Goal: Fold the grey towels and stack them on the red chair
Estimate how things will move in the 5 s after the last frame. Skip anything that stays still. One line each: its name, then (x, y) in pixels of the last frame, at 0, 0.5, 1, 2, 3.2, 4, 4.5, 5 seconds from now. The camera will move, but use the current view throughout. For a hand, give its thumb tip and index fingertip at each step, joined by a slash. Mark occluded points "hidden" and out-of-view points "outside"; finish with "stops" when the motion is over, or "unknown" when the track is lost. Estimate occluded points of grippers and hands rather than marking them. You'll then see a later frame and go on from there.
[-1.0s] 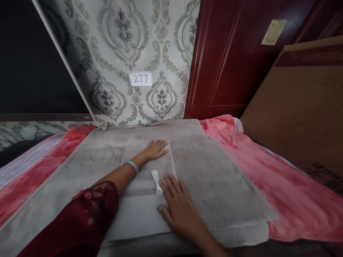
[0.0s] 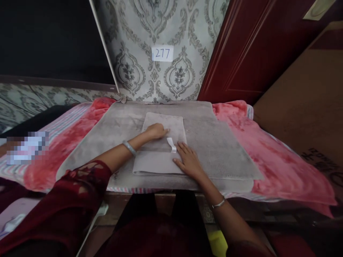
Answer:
grey towel with woven band: (186, 145) (186, 145) (186, 145) (186, 145) (186, 145) (185, 144) (186, 139) (159, 150)
left hand: (169, 130)/(162, 138) (173, 141)/(172, 144) (168, 132)/(170, 130) (143, 154)/(140, 142) (147, 147)/(147, 147) (150, 135)/(148, 134) (159, 116)/(162, 113) unknown
right hand: (173, 159)/(174, 146) (174, 158)/(176, 143) (174, 159)/(172, 149) (166, 158)/(169, 145) (161, 167)/(163, 149) (160, 180)/(162, 156) (185, 163)/(175, 143) (148, 175)/(142, 162)

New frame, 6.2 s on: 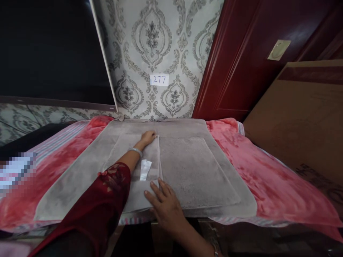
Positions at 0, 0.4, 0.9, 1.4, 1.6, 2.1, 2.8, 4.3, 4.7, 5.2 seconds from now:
grey towel with woven band: (163, 168) (163, 167) (163, 167) (162, 168) (164, 168) (159, 170) (150, 169) (144, 168) (147, 167) (145, 173)
left hand: (157, 137)/(155, 138) (154, 135)/(154, 133) (161, 147)/(158, 139) (159, 146)/(159, 140) (160, 158)/(161, 149) (161, 160)/(162, 152) (142, 150)/(140, 149) (120, 168)/(123, 157) (125, 170)/(125, 167) (108, 196)/(108, 196)
right hand: (153, 208)/(144, 193) (148, 215)/(145, 192) (222, 171)/(221, 166) (215, 166)/(213, 164) (214, 166)/(212, 164) (197, 146)/(193, 146) (148, 164)/(146, 154) (160, 169)/(161, 155) (143, 189)/(144, 172) (132, 216)/(130, 190)

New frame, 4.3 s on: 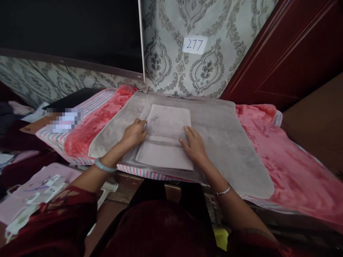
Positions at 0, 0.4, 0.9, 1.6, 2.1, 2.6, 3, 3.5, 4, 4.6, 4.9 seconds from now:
left hand: (145, 131)/(148, 123) (149, 134)/(149, 132) (136, 150)/(136, 151) (134, 155)/(131, 158) (153, 154)/(155, 139) (164, 136)/(167, 127) (166, 130)/(167, 120) (168, 114)/(165, 109) (163, 125)/(163, 118) (126, 153)/(122, 146) (133, 159)/(131, 160)
right hand: (181, 139)/(183, 127) (164, 151)/(165, 139) (155, 168)/(154, 150) (156, 162)/(151, 158) (162, 150)/(162, 138) (169, 134)/(170, 125) (169, 134)/(169, 125) (170, 134)/(172, 124) (172, 134)/(172, 125) (189, 145)/(190, 135) (188, 150)/(188, 142)

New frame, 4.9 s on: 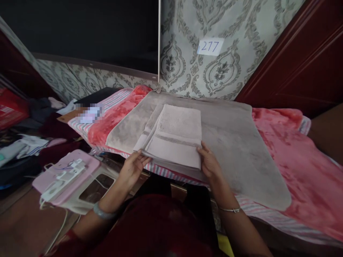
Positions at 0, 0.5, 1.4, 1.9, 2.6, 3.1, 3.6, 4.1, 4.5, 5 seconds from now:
grey towel with woven band: (175, 134) (175, 133) (138, 158) (172, 132) (186, 140) stops
left hand: (143, 150)/(142, 151) (169, 148)/(166, 142) (113, 154)/(111, 150) (138, 109)/(137, 107) (170, 120)/(171, 111) (180, 127)/(180, 119) (181, 127)/(180, 119) (182, 128)/(180, 119) (167, 117)/(165, 112) (166, 120)/(165, 118)
right hand: (196, 148)/(196, 140) (195, 147)/(191, 143) (168, 126)/(170, 125) (218, 116)/(215, 115) (216, 133)/(218, 124) (196, 133)/(200, 125) (207, 134)/(212, 126) (193, 127)/(196, 120) (192, 129)/(194, 122) (192, 129)/(194, 122)

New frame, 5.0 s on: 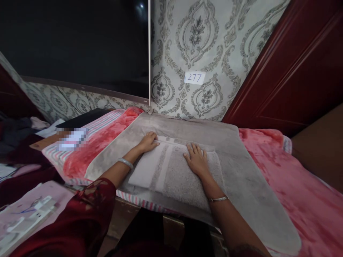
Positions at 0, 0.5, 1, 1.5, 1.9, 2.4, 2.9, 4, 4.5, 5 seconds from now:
left hand: (158, 144)/(157, 142) (157, 142)/(157, 141) (156, 140)/(155, 140) (177, 151)/(177, 142) (176, 147)/(177, 141) (174, 149)/(176, 140) (173, 168)/(174, 157) (171, 167)/(172, 157) (173, 151)/(174, 143) (171, 150)/(173, 141)
right hand: (185, 154)/(187, 145) (185, 154)/(187, 145) (185, 152)/(187, 144) (191, 149)/(194, 142) (202, 149)/(206, 144) (198, 157)/(202, 148) (193, 181)/(198, 167) (187, 158)/(189, 148) (190, 151)/(192, 144) (193, 152)/(195, 144)

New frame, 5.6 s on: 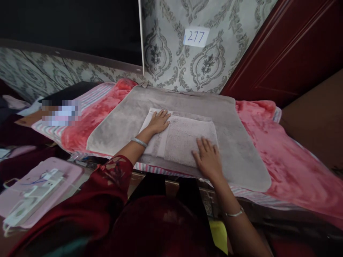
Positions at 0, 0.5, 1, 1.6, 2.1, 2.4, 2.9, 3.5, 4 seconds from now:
grey towel with woven band: (180, 138) (180, 138) (180, 138) (174, 138) (175, 137) (184, 105) (176, 135) stops
left hand: (168, 122)/(170, 114) (163, 125)/(164, 115) (161, 149)/(162, 136) (148, 116)/(144, 112) (156, 114)/(152, 112) (151, 81)/(147, 77) (134, 137)/(142, 134) (172, 131)/(171, 119) (171, 135)/(169, 124)
right hand: (193, 150)/(196, 140) (197, 146)/(198, 136) (182, 149)/(182, 137) (210, 129)/(209, 128) (204, 125)/(206, 126) (230, 97)/(230, 94) (215, 156)/(208, 150) (183, 131)/(186, 119) (204, 142)/(207, 133)

